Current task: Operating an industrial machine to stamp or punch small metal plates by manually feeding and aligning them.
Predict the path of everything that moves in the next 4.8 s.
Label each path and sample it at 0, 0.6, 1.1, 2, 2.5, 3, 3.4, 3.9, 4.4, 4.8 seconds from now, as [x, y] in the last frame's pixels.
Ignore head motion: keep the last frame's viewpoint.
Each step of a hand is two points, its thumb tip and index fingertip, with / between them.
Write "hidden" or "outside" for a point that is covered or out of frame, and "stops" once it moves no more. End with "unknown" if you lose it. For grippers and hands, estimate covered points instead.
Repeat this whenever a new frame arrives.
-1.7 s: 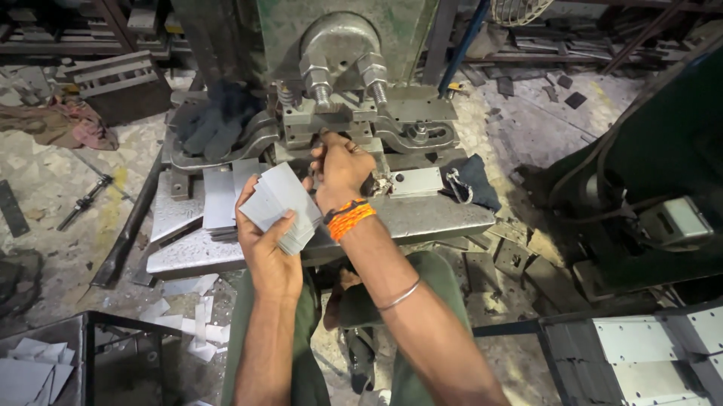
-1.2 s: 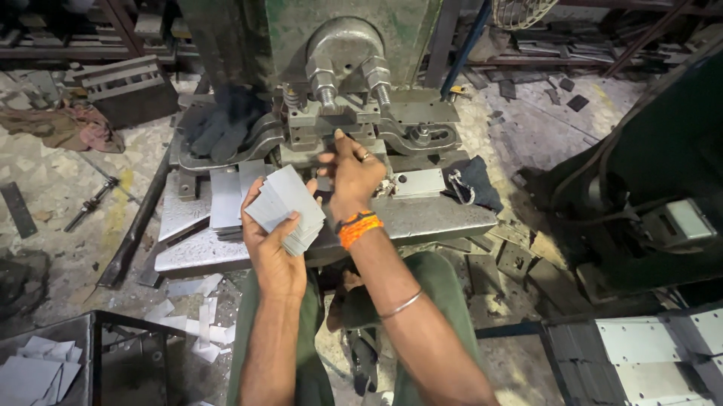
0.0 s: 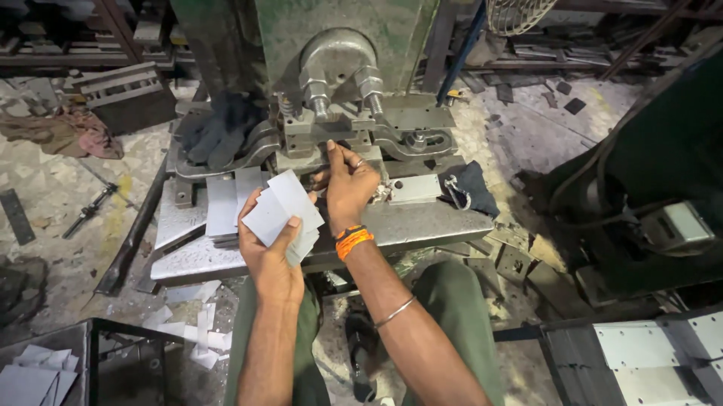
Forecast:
stack of small grey metal plates: [284, 214] [282, 214] [282, 214] [281, 226] [280, 225] [278, 227] [278, 226] [279, 225] [285, 227] [295, 220]
small grey metal plate: [330, 138] [329, 141] [340, 208] [334, 213] hidden hidden hidden hidden hidden hidden
left hand: [299, 222]/[260, 190] [298, 221]/[259, 190] [299, 217]/[258, 190] [293, 211]/[267, 197] [295, 213]/[267, 197] [294, 214]/[265, 198] [296, 215]/[265, 197] [295, 214]/[264, 196] [277, 211]/[269, 193] [282, 219]/[267, 185]
right hand: [331, 144]/[326, 148] [332, 140]/[328, 144] [345, 216]/[342, 225] [352, 153]/[349, 154] [330, 139]/[325, 147] [330, 141]/[329, 149] [329, 136]/[328, 146] [331, 139]/[324, 151] stops

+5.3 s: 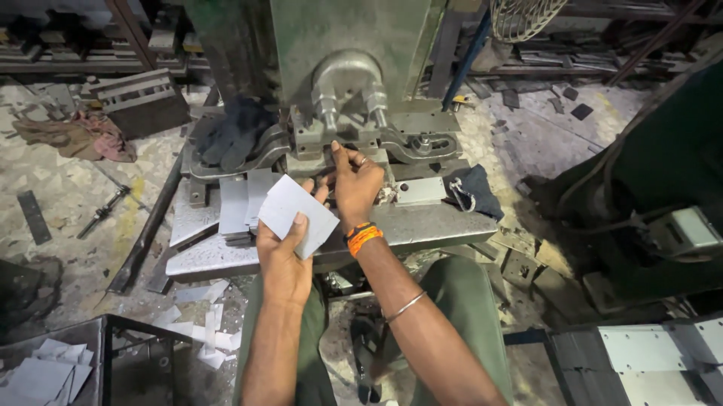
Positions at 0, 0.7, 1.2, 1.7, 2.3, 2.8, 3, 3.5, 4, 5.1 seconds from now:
stack of small grey metal plates: [298, 215] [287, 219] [298, 222] [288, 219] [287, 221] [289, 221] [291, 221] [296, 221] [303, 224] [318, 232]
small grey metal plate: [336, 142] [343, 186] hidden hidden hidden hidden hidden hidden hidden hidden
small grey metal plate: hidden hidden hidden [347, 165] [340, 140] [339, 140] [339, 140] [336, 141] [337, 142] hidden
notched grey metal plate: hidden hidden [291, 213] [283, 213] [281, 214] [282, 213] [285, 213] [298, 209] [310, 216] [263, 195]
left hand: [305, 217]/[288, 186] [290, 217]/[266, 190] [312, 218]/[282, 197] [300, 214]/[273, 197] [297, 215]/[269, 200] [299, 213]/[273, 197] [301, 215]/[274, 199] [300, 212]/[283, 192] [300, 213]/[299, 190] [335, 227]/[312, 199]
right hand: [335, 144]/[332, 157] [345, 200]/[346, 206] [341, 200]/[339, 207] [362, 174]/[351, 176] [343, 140]/[340, 151] [339, 142]/[334, 154] [339, 142]/[332, 155] [337, 142]/[333, 150] [340, 143]/[343, 151] [366, 203]/[363, 211]

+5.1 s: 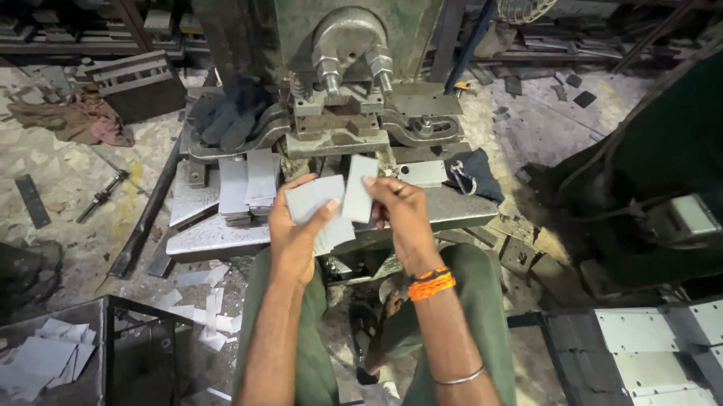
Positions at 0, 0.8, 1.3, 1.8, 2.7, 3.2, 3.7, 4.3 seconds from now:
stack of small grey metal plates: [319, 211] [303, 211] stops
small grey metal plate: [359, 188] [339, 114] [342, 119] [344, 115] [340, 117] stops
left hand: [336, 206]/[313, 178] [294, 191]/[296, 164] [292, 191]/[297, 166] [291, 190]/[296, 167] [289, 189]/[298, 170] [292, 191]/[295, 172] [295, 192]/[300, 173] [295, 191]/[302, 173]
right hand: [368, 183]/[364, 191] [329, 119]/[329, 129] [333, 122]/[332, 130] [344, 117]/[340, 127] [340, 121]/[337, 130] stops

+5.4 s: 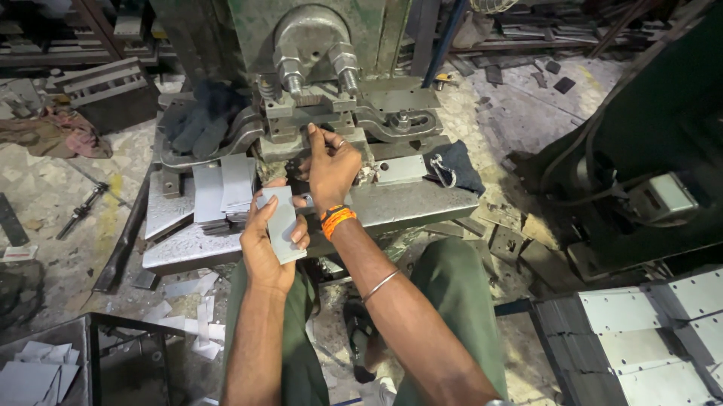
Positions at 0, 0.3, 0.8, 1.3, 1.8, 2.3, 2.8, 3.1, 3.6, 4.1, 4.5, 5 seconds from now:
stack of small grey metal plates: [281, 224] [281, 225] [274, 227] [279, 218] [299, 229] [312, 226] [322, 219] [308, 211] [296, 208] [278, 201] stops
small grey metal plate: [311, 123] [312, 124] [309, 123] [325, 198] hidden hidden hidden hidden hidden hidden hidden hidden
small grey metal plate: hidden hidden hidden hidden hidden hidden hidden hidden [320, 205] [329, 149] [319, 126] [315, 123]
left hand: [271, 202]/[278, 183] [270, 203]/[277, 184] [262, 206]/[266, 186] [262, 223]/[260, 179] [303, 222]/[298, 187] [300, 217]/[311, 192] [316, 223]/[329, 205] [313, 218]/[315, 202] [308, 213]/[302, 197] [292, 201]/[283, 187] [291, 202]/[276, 189] [290, 201]/[275, 188]
right hand: [312, 126]/[309, 134] [312, 125]/[310, 134] [311, 120]/[314, 130] [331, 207]/[332, 215] [307, 272]/[306, 186] [311, 263]/[308, 176] [324, 259]/[319, 174] [323, 212]/[340, 172] [332, 198]/[333, 206] [341, 161]/[332, 164] [310, 130]/[311, 137] [320, 126]/[317, 136]

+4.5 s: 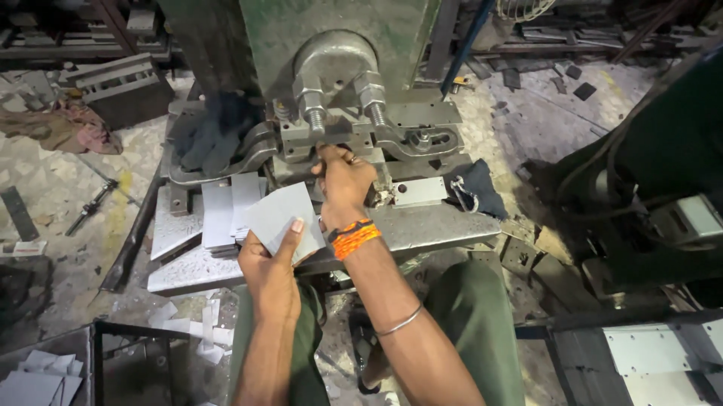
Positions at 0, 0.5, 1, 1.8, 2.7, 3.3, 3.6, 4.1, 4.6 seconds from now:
stack of small grey metal plates: [284, 223] [282, 221] [280, 222] [280, 221] [270, 225] [273, 222] [279, 221] [267, 222] [270, 227]
small grey metal plate: [329, 143] [325, 140] [324, 142] [322, 141] [329, 171] [337, 220] hidden hidden hidden
small grey metal plate: hidden hidden hidden hidden hidden hidden [304, 213] [305, 219] [321, 157]
left hand: [298, 226]/[283, 211] [298, 226]/[282, 210] [295, 223]/[282, 207] [295, 224]/[280, 210] [283, 225]/[267, 212] [277, 229]/[269, 214] [293, 223]/[281, 212] [295, 222]/[282, 210] [265, 229]/[270, 203]
right hand: [320, 147]/[320, 155] [331, 144]/[326, 154] [327, 146]/[321, 151] [324, 146]/[320, 152] [335, 185]/[332, 190] [341, 222]/[338, 238] [333, 205]/[334, 223] [322, 222]/[321, 223] [329, 170]/[325, 174]

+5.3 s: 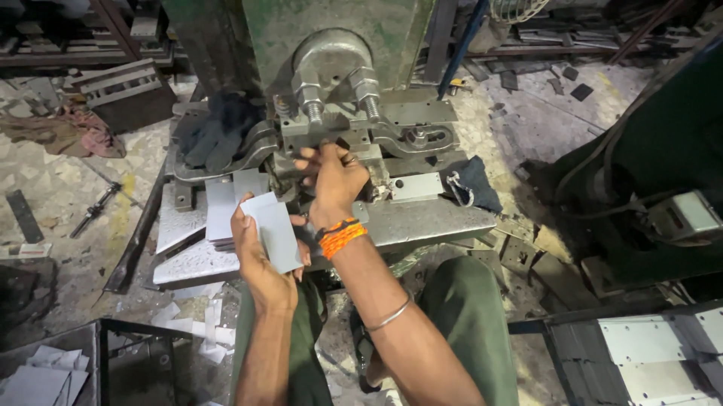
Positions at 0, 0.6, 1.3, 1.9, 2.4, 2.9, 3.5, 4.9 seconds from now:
stack of small grey metal plates: [272, 231] [265, 229] [265, 214] [270, 215] [259, 216] [266, 218] [257, 224] [254, 223]
small grey metal plate: [328, 139] [331, 137] [325, 142] [326, 143] [327, 164] [321, 224] stops
small grey metal plate: hidden hidden hidden hidden hidden [288, 214] [324, 146] [327, 139]
left hand: [243, 222]/[251, 193] [230, 230]/[231, 186] [257, 216]/[226, 188] [266, 215]/[237, 189] [255, 216]/[224, 195] [273, 215]/[234, 193] [258, 215]/[227, 197] [234, 222]/[216, 200]
right hand: [325, 142]/[320, 149] [326, 140]/[323, 144] [326, 143]/[320, 151] [326, 143]/[320, 150] [333, 173]/[331, 181] [334, 208]/[329, 223] [335, 156]/[326, 158] [328, 139]/[323, 150]

